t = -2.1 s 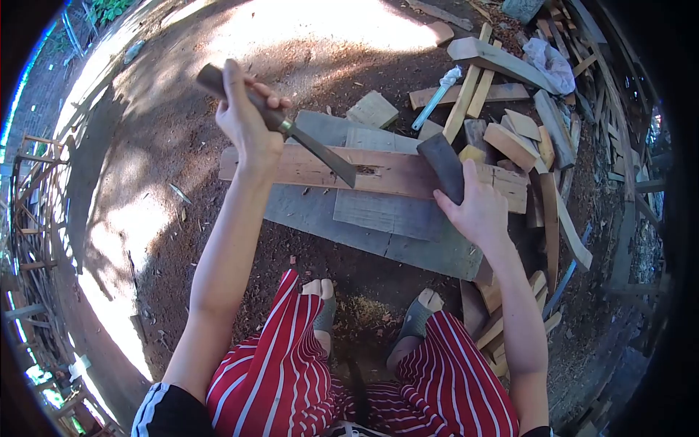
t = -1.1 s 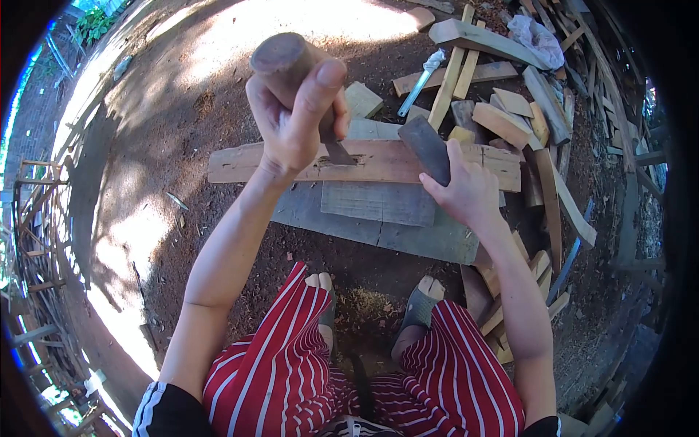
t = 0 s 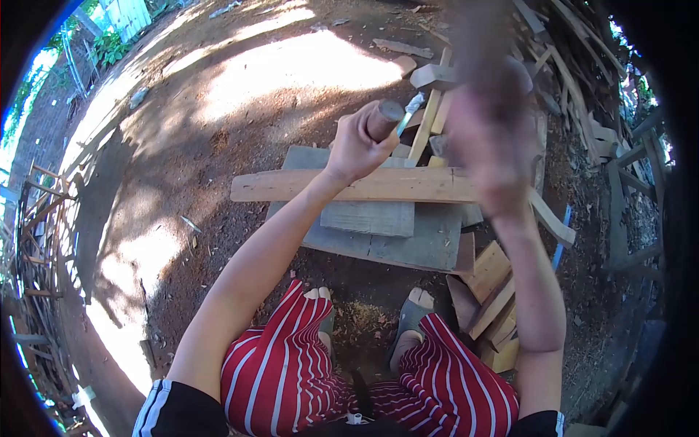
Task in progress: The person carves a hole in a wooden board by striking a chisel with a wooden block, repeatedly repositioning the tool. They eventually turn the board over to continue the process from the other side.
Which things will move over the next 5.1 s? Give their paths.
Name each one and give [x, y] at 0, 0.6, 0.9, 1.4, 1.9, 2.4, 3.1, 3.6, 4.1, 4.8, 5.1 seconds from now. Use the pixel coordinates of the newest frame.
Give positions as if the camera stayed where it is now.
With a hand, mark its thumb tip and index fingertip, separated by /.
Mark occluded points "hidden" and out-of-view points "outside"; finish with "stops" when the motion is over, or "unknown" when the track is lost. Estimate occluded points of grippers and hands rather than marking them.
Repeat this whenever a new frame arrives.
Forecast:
wooden-handled chisel: [374, 131] [382, 131] [315, 143] [333, 133] [337, 142] [373, 136] [374, 136] [253, 184] [234, 192] [236, 180] [247, 165]
dark wooden striking block: [486, 76] [437, 143] [423, 176] [410, 180] [413, 147] [453, 94] [474, 177] [429, 223] stops
left hand: [394, 135]/[390, 120] [400, 133]/[399, 116] [338, 118]/[329, 126] [355, 125]/[346, 126] [358, 137]/[352, 131] [389, 139]/[380, 127] [384, 136]/[379, 129] [276, 184]/[272, 170] [265, 179]/[262, 160] [263, 158]/[253, 162] [261, 126]/[255, 140]
right hand: [463, 108]/[469, 73] [417, 166]/[437, 143] [414, 186]/[433, 172] [406, 201]/[427, 181] [409, 173]/[429, 148] [427, 143]/[448, 105] [463, 183]/[471, 162] [441, 224]/[450, 190] [455, 196]/[460, 182] [448, 198]/[463, 206] [455, 181]/[460, 175]

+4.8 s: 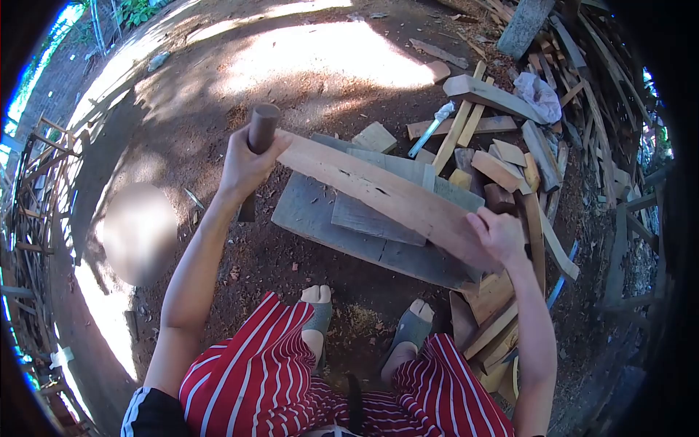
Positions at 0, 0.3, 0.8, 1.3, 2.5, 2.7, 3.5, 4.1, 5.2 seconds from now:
wooden-handled chisel: [255, 162] [275, 149] [373, 122] [389, 126] [397, 127] [396, 128] [391, 127] [396, 125] [361, 128]
dark wooden striking block: [456, 243] [456, 243] [456, 243] [456, 243] [460, 244] [460, 244] [480, 230] [453, 32] [467, 144]
left hand: [289, 142]/[276, 145] [299, 107]/[288, 121] [403, 85]/[391, 100] [421, 96]/[412, 111] [436, 97]/[418, 111] [434, 96]/[416, 110] [429, 110]/[416, 121] [427, 108]/[419, 113] [374, 97]/[369, 107]
right hand: [471, 217]/[483, 227] [480, 201]/[484, 195] [443, 260]/[456, 229] [444, 259]/[461, 225] [446, 261]/[466, 230] [446, 260]/[467, 228] [472, 217]/[454, 223] [453, 84]/[457, 2] [451, 145]/[467, 99]

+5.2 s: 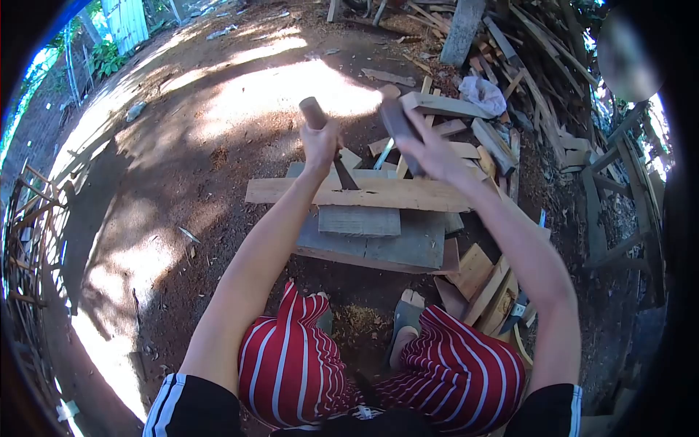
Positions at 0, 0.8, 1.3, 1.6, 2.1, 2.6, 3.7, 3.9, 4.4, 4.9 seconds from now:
wooden-handled chisel: [331, 146] [390, 152] [337, 160] [340, 143] [341, 132] [340, 137] [344, 139] [343, 139] [343, 139] [348, 143]
dark wooden striking block: [403, 135] [417, 190] [416, 189] [421, 190] [421, 190] [417, 189] [416, 185] [417, 87] [372, 53] [355, 87]
left hand: [338, 122]/[335, 129] [418, 141]/[406, 151] [361, 127]/[352, 146] [358, 109]/[349, 124] [361, 104]/[352, 111] [357, 109]/[349, 117] [362, 116]/[356, 126] [362, 119]/[355, 127] [360, 120]/[352, 125] [365, 123]/[359, 123]
right hand: [398, 144]/[406, 109] [412, 208]/[420, 174] [416, 211]/[417, 174] [418, 212]/[420, 174] [419, 210]/[420, 174] [416, 209]/[417, 175] [416, 199]/[421, 162] [418, 119]/[433, 75] [350, 66]/[353, 18] [358, 101]/[352, 57]

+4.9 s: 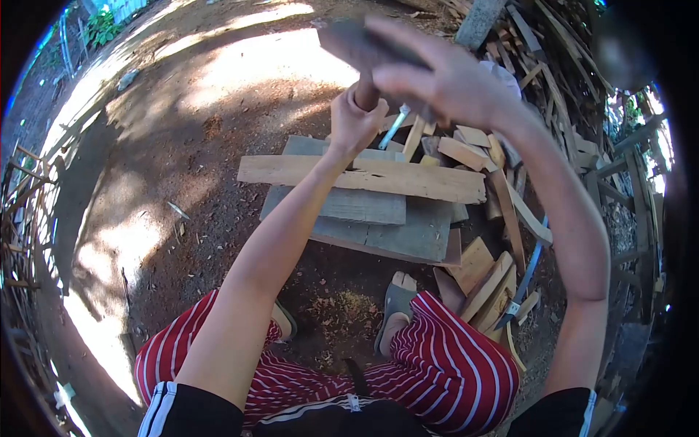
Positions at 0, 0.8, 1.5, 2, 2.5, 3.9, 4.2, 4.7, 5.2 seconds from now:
wooden-handled chisel: [359, 122] [356, 118] [357, 118] [356, 112] [341, 109] [339, 121] [360, 125] [358, 126] [317, 120]
dark wooden striking block: [380, 60] [443, 30] [379, 33] [412, 181] [410, 180] [412, 181] [425, 161] [422, 48] [411, 161]
left hand: [382, 102]/[374, 100] [377, 103]/[368, 106] [380, 104]/[371, 105] [379, 94]/[373, 98] [359, 79]/[350, 78] [354, 94]/[346, 98] [384, 116]/[372, 118] [382, 120]/[371, 122] [324, 93]/[317, 101]
right hand: [384, 79]/[378, 25] [382, 33]/[396, 20] [395, 58]/[398, 3] [409, 197]/[425, 155] [408, 204]/[423, 161] [408, 204]/[423, 162] [419, 177]/[435, 138] [408, 81]/[408, 13] [409, 170]/[420, 136]

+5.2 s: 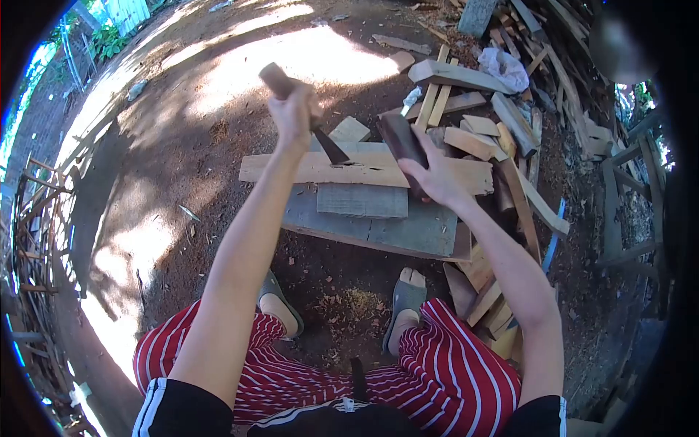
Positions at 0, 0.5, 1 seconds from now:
wooden-handled chisel: [306, 116] [289, 123] [343, 115]
left hand: [310, 89]/[303, 98] [270, 86]/[265, 98] [349, 81]/[339, 90]
right hand: [403, 161]/[415, 125] [405, 188]/[416, 149] [406, 187]/[416, 150]

